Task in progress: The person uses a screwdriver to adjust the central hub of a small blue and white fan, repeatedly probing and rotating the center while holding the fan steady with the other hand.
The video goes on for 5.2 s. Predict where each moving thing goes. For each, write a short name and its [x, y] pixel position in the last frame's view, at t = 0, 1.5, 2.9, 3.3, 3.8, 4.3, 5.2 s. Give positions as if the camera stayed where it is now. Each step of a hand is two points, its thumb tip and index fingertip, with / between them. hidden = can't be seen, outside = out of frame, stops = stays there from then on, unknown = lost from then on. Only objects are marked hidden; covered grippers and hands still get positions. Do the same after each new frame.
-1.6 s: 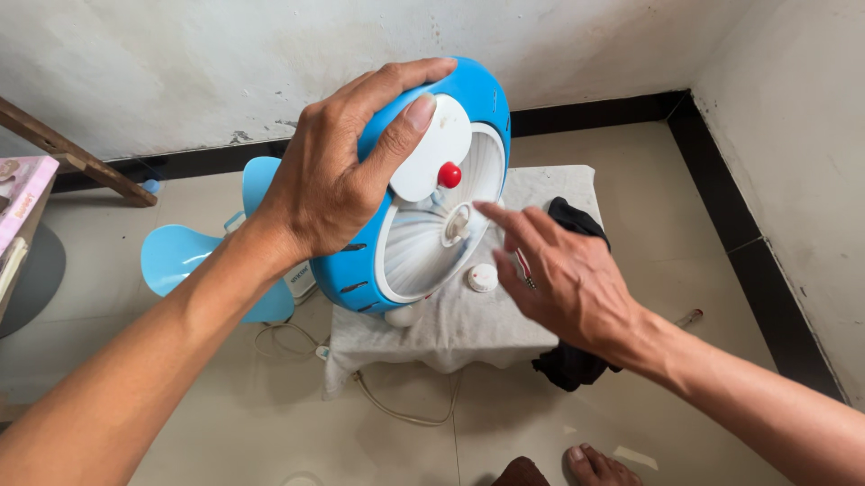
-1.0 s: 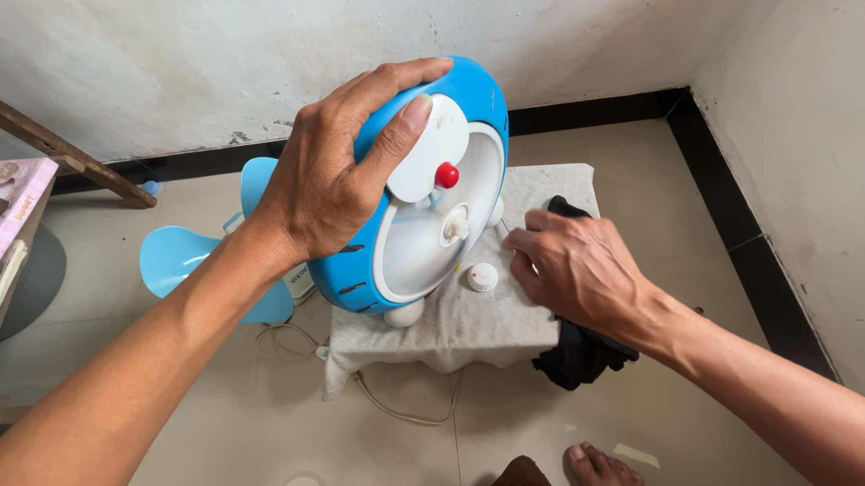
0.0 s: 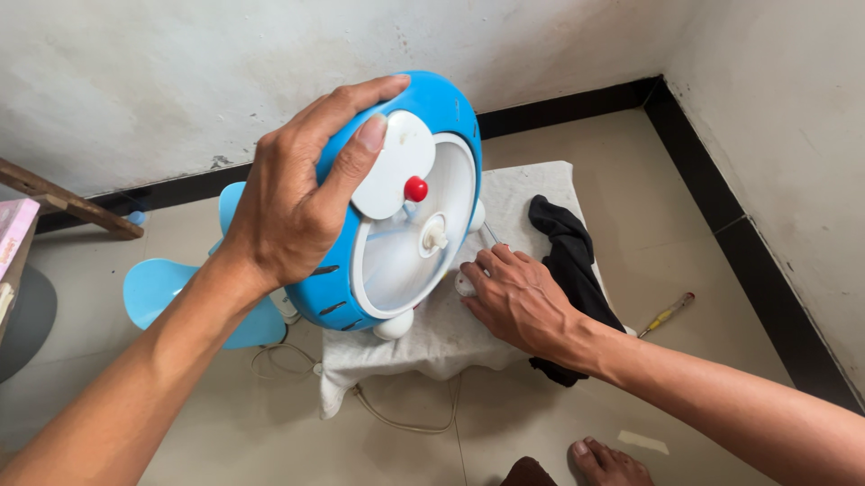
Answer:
red-handled screwdriver: [495, 243] [504, 238] [539, 281] [535, 276] stops
left hand: [378, 130]/[402, 87] [386, 129]/[402, 89] [386, 139]/[395, 90] [390, 140]/[398, 88] [391, 141]/[398, 89] [394, 147]/[398, 91] [397, 150]/[396, 93]
right hand: [468, 301]/[468, 270] [482, 288]/[488, 255] [538, 288]/[538, 279] [530, 285]/[533, 275] [531, 283]/[534, 273] [536, 267]/[531, 290] [557, 293]/[510, 255]

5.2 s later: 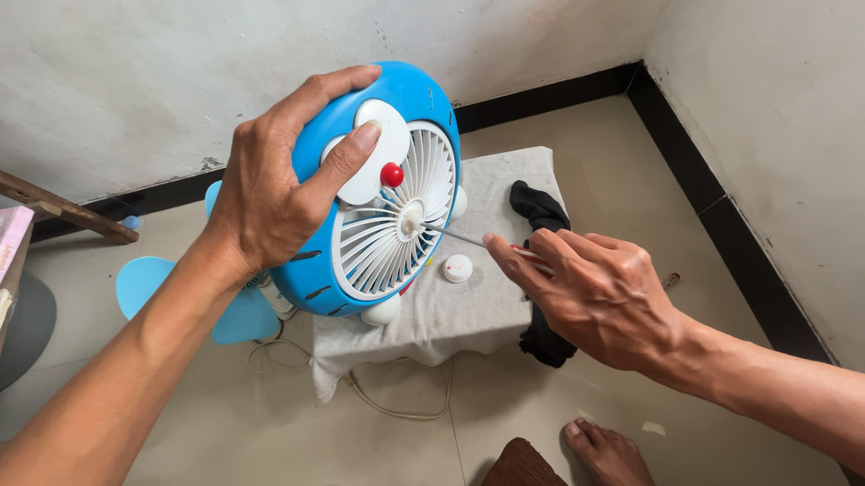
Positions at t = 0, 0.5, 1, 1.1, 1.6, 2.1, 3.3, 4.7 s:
red-handled screwdriver: [508, 251] [510, 244] [530, 267] [543, 258] [519, 228] [496, 223] [502, 276] [502, 276]
left hand: [371, 134]/[371, 80] [374, 136]/[372, 78] [375, 141]/[372, 76] [375, 141]/[372, 76] [381, 149]/[374, 77] [382, 150]/[373, 77] [368, 137]/[372, 81] [368, 134]/[372, 77]
right hand: [539, 273]/[492, 237] [524, 265]/[483, 231] [551, 287]/[541, 261] [559, 278]/[553, 251] [523, 238]/[528, 222] [499, 238]/[504, 216] [465, 214]/[415, 168] [497, 284]/[504, 278]

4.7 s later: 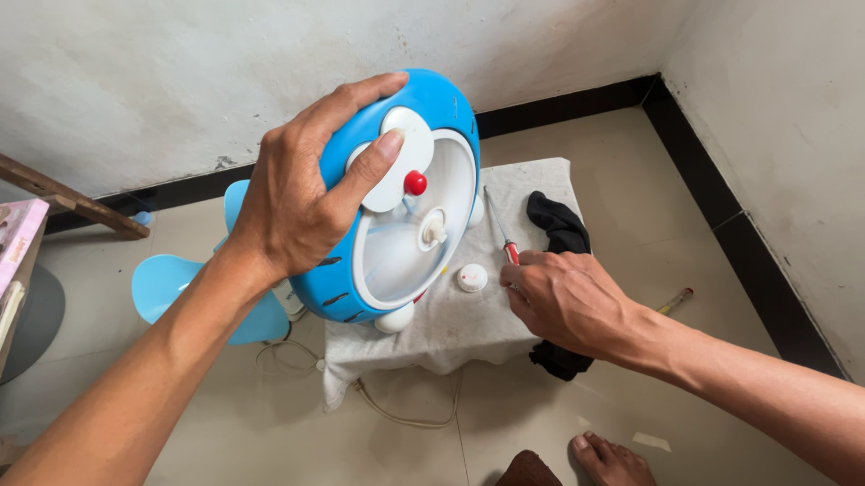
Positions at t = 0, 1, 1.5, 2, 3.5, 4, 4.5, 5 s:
right hand: [511, 292]/[518, 287] [453, 259]/[467, 238] [440, 251]/[458, 230] [432, 245]/[454, 235] [439, 248]/[456, 234] [470, 222]/[440, 180] [492, 306]/[482, 304] [503, 307]/[492, 298]

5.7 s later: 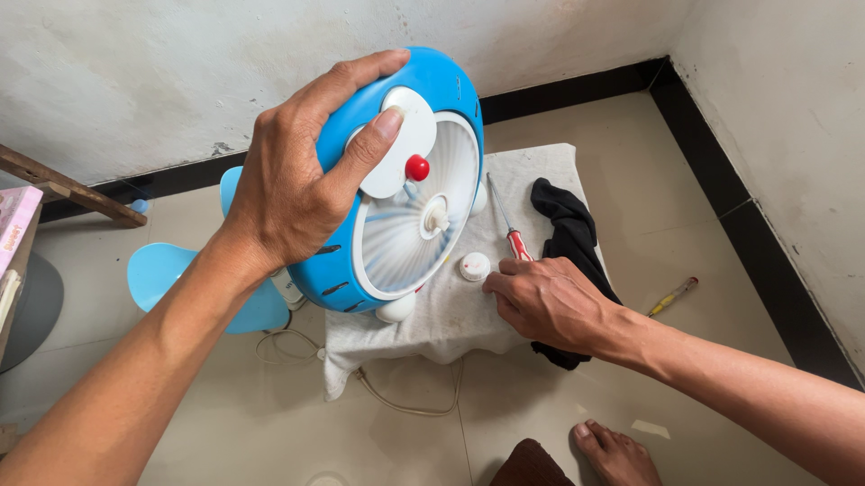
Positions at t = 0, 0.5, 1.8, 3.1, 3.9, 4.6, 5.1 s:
red-handled screwdriver: [512, 232] [512, 232] [549, 265] [534, 261] [529, 262] [521, 263] [515, 260]
left hand: [396, 122]/[400, 62] [391, 117]/[400, 64] [387, 113]/[397, 63] [388, 118]/[396, 66] [398, 127]/[397, 68] [402, 140]/[393, 69] [401, 132]/[398, 70]
right hand: [502, 301]/[493, 290] [501, 300]/[493, 291] [574, 297]/[572, 255] [557, 289]/[551, 253] [543, 280]/[548, 265] [521, 296]/[516, 255] [513, 281]/[492, 246]

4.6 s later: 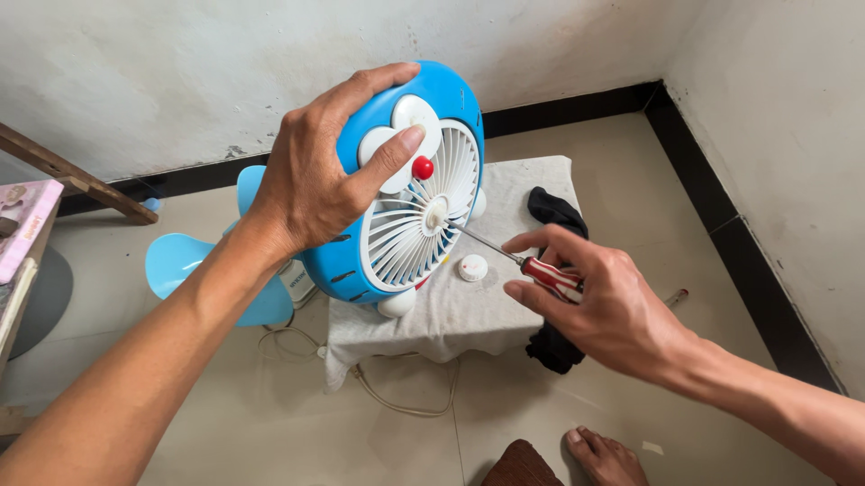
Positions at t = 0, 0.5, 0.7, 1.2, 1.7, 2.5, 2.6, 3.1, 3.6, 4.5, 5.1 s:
blue and white cartoon fan: [395, 185] [393, 184] [393, 184] [388, 186] [386, 184] [379, 193] [377, 192] [371, 204] [375, 188] [395, 179] [407, 179]
red-handled screwdriver: [522, 262] [516, 257] [517, 256] [538, 274] [518, 234] [480, 249] [480, 249] [480, 249] [483, 261] [493, 246] [501, 235]
left hand: [415, 140]/[409, 75] [415, 132]/[413, 76] [412, 126]/[414, 74] [413, 153]/[409, 67] [408, 131]/[405, 68] [394, 108]/[403, 67] [392, 108]/[405, 70] [386, 112]/[400, 74] [365, 102]/[395, 76] [382, 111]/[400, 80] [386, 114]/[402, 81]
right hand: [521, 292]/[517, 254] [514, 276]/[494, 244] [521, 265]/[501, 249] [540, 296]/[533, 264] [525, 264]/[524, 220] [511, 242]/[506, 240] [513, 237]/[506, 226] [472, 286]/[489, 244] [482, 289]/[494, 260] [470, 230]/[441, 172] [495, 274]/[504, 271]

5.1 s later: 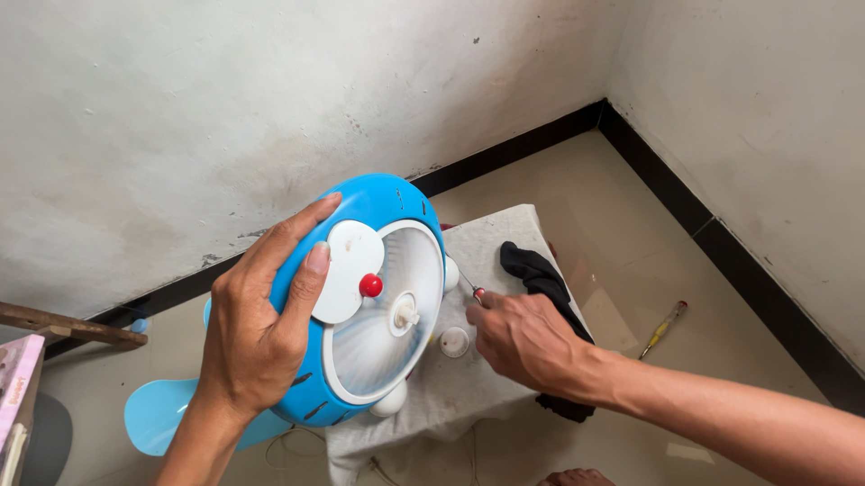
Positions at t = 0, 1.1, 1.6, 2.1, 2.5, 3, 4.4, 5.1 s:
left hand: [321, 249]/[332, 205] [328, 248]/[335, 201] [332, 247]/[336, 201] [337, 249]/[339, 202] [336, 247]/[341, 200] [337, 248]/[338, 198] [345, 249]/[340, 201] [345, 250]/[341, 201]
right hand: [485, 336]/[492, 330] [504, 350]/[514, 342] [434, 340]/[445, 311] [419, 331]/[435, 314] [420, 330]/[437, 319] [412, 326]/[428, 299] stops

